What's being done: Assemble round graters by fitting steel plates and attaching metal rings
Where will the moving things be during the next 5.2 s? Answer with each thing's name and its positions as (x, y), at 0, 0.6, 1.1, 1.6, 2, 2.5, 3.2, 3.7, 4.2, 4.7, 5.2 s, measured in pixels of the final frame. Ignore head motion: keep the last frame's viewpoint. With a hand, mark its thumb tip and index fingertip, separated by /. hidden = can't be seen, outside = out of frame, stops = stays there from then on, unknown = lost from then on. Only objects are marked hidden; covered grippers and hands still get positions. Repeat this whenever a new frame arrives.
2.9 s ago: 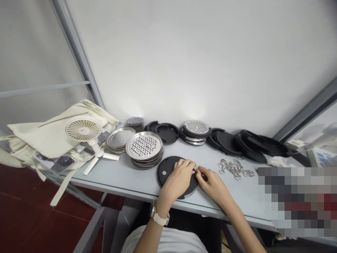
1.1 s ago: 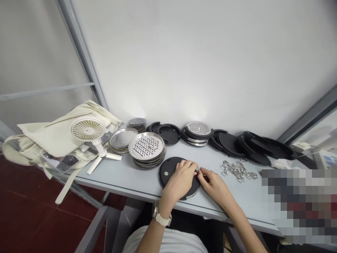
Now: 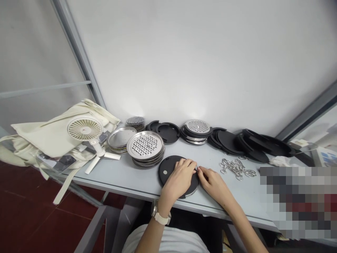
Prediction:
right hand: (198, 169)/(197, 178) (197, 169)/(197, 179) (198, 171)/(200, 179) (197, 173)/(202, 179) (198, 171)/(201, 179) (199, 170)/(198, 177) (198, 170)/(199, 178) (198, 168)/(202, 179) (199, 168)/(205, 178) (198, 168)/(197, 175) (197, 170)/(202, 179)

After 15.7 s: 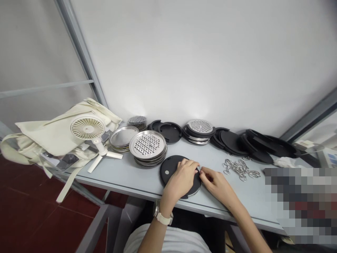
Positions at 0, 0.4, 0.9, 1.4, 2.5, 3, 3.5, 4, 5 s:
right hand: (200, 172)/(205, 181) (201, 171)/(206, 180) (201, 170)/(203, 178) (200, 171)/(202, 179) (201, 171)/(203, 177) (200, 171)/(203, 176) (200, 170)/(201, 173) (202, 169)/(202, 169) (202, 170)/(205, 179)

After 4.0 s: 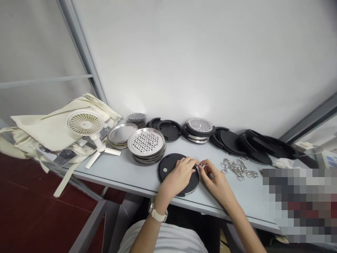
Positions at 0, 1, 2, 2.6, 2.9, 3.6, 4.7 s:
right hand: (200, 168)/(199, 168) (200, 168)/(203, 177) (199, 168)/(196, 175) (198, 169)/(198, 175) stops

